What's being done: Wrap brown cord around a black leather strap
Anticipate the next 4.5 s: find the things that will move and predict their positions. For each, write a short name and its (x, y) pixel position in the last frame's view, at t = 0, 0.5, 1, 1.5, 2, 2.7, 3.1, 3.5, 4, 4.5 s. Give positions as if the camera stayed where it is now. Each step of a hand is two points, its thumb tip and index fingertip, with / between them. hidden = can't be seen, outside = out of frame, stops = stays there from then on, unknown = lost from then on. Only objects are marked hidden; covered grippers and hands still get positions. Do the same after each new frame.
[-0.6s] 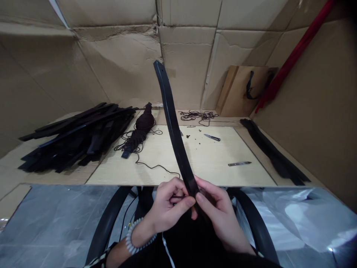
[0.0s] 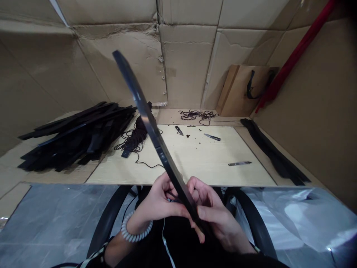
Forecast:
black leather strap: (164, 155) (157, 157) (163, 153) (159, 146) (217, 136) (208, 137) (206, 138) (204, 142) (205, 141) (207, 138)
brown cord: (174, 198) (174, 198) (180, 187) (181, 185) (200, 189) (199, 189) (198, 186) (197, 187) (198, 190) (194, 194)
left hand: (193, 216)/(189, 189) (194, 209)/(192, 204) (191, 187)/(181, 190) (193, 184)/(185, 187) (198, 191)/(198, 196) (192, 187)/(201, 173) (191, 185)/(191, 177) (191, 186)/(191, 185) (193, 192)/(199, 184) (194, 188)/(196, 188)
right hand: (196, 211)/(188, 197) (197, 199)/(188, 200) (194, 199)/(190, 184) (195, 184)/(190, 178) (204, 183)/(196, 184) (201, 189)/(196, 195) (199, 187)/(202, 202) (199, 186)/(203, 203) (203, 187)/(203, 204) (201, 181)/(192, 195)

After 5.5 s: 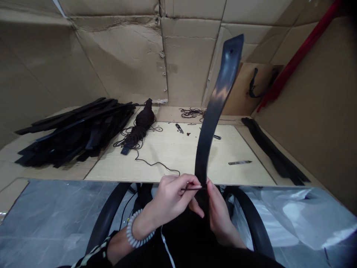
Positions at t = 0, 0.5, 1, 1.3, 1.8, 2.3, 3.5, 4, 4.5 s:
black leather strap: (205, 144) (205, 149) (210, 152) (208, 151) (209, 149) (206, 153) (200, 157) (195, 158) (190, 156)
brown cord: (195, 188) (196, 189) (199, 188) (197, 188) (198, 183) (196, 189) (192, 192) (188, 191) (187, 193)
left hand: (199, 186)/(198, 187) (202, 189)/(202, 189) (197, 192)/(196, 190) (195, 187)/(192, 191) (201, 183)/(196, 188) (198, 191)/(196, 196) (193, 194)/(185, 194) (190, 197)/(193, 184) (187, 195)/(190, 182)
right hand: (206, 180)/(190, 184) (201, 183)/(195, 181) (204, 181)/(194, 185) (203, 181)/(193, 187) (205, 179)/(196, 182) (203, 181)/(197, 183) (199, 186)/(193, 190) (197, 189)/(191, 185) (193, 193)/(186, 193)

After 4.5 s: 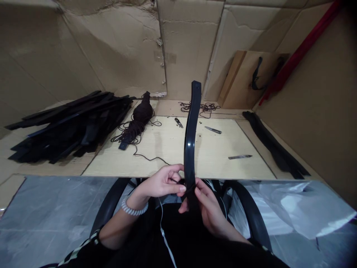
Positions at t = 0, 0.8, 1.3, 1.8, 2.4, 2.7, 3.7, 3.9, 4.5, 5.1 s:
black leather strap: (189, 151) (185, 137) (178, 135) (173, 143) (184, 134) (182, 134) (174, 140) (167, 144) (172, 143) (168, 122)
brown cord: (186, 188) (190, 165) (188, 167) (189, 172) (185, 160) (184, 160) (181, 169) (180, 171) (183, 168) (186, 165)
left hand: (187, 190)/(189, 177) (189, 166)/(179, 173) (188, 167)/(180, 168) (192, 174)/(188, 165) (182, 155)/(176, 146) (183, 159)/(179, 143) (179, 170)/(187, 158) (181, 169)/(180, 159) unknown
right hand: (192, 188)/(185, 188) (198, 176)/(197, 165) (197, 178)/(196, 167) (201, 176)/(184, 175) (194, 174)/(183, 179) (193, 177)/(182, 182) (193, 184)/(178, 192) (187, 187)/(181, 184) (190, 183)/(176, 189) (192, 180)/(182, 181)

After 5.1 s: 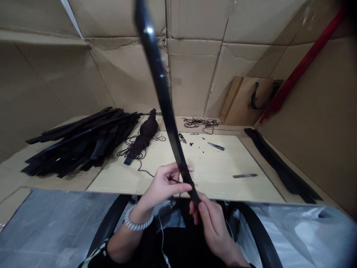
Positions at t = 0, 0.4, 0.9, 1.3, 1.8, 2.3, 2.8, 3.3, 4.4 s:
black leather strap: (175, 141) (180, 155) (171, 156) (162, 155) (180, 151) (188, 155) (172, 158) (182, 153) (181, 154)
brown cord: (191, 186) (187, 191) (189, 186) (185, 195) (189, 187) (190, 184) (189, 181) (190, 180) (192, 192)
left hand: (195, 189)/(190, 174) (188, 195)/(196, 180) (195, 188)/(185, 175) (182, 200)/(195, 187) (191, 185)/(193, 180) (187, 186)/(189, 164) (192, 181)/(184, 175) (189, 178)/(191, 157) (194, 192)/(192, 176)
right hand: (198, 202)/(187, 202) (200, 203)/(182, 212) (188, 205)/(183, 206) (195, 216)/(182, 227) (196, 205)/(185, 214) (202, 203)/(188, 214) (193, 202)/(184, 205) (196, 194)/(188, 200) (190, 216)/(187, 211)

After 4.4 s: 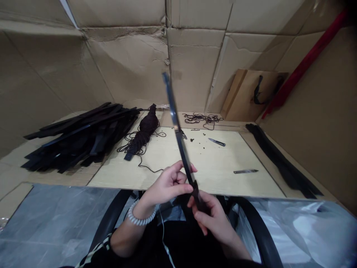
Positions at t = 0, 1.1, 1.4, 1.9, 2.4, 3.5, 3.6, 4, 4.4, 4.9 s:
black leather strap: (182, 149) (194, 145) (196, 142) (193, 142) (191, 152) (192, 151) (186, 149) (189, 144) (186, 152) (188, 157)
brown cord: (193, 187) (193, 181) (194, 182) (194, 187) (193, 188) (195, 179) (192, 179) (192, 180) (190, 178) (188, 181)
left hand: (195, 187)/(193, 171) (189, 181)/(181, 175) (189, 181)/(181, 175) (191, 183)/(184, 170) (193, 187)/(200, 178) (193, 178)/(189, 186) (190, 178)/(186, 187) (190, 177)/(182, 185) (191, 176)/(181, 183) (186, 181)/(178, 188)
right hand: (191, 211)/(187, 206) (200, 206)/(193, 189) (201, 205)/(203, 179) (208, 216)/(204, 185) (207, 207)/(187, 207) (204, 188)/(192, 190) (202, 189)/(189, 191) (201, 190)/(192, 204) (199, 203)/(191, 205) (196, 192)/(187, 199)

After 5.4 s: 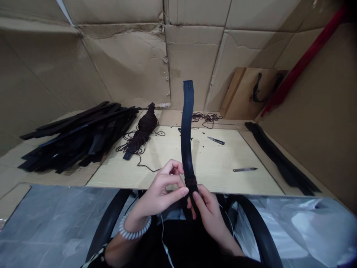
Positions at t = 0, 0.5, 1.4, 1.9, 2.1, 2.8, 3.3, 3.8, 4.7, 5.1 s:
black leather strap: (186, 147) (187, 151) (183, 152) (168, 140) (173, 135) (167, 137) (162, 133) (176, 114) (135, 107) (180, 91)
brown cord: (186, 182) (186, 186) (191, 186) (195, 172) (197, 170) (199, 167) (201, 172) (207, 171) (202, 176) (207, 171)
left hand: (187, 190)/(183, 196) (183, 185)/(179, 193) (191, 186)/(186, 194) (193, 172)/(191, 181) (197, 169)/(194, 180) (199, 167)/(197, 175) (198, 172)/(202, 168) (206, 178)/(193, 155) (195, 174)/(201, 162) (182, 165)/(202, 162)
right hand: (192, 191)/(189, 201) (195, 197)/(188, 203) (197, 195)/(187, 198) (194, 180)/(196, 165) (194, 175)/(197, 159) (195, 179)/(195, 170) (207, 171)/(199, 162) (204, 167)/(195, 162) (206, 171)/(199, 160) (224, 180)/(213, 180)

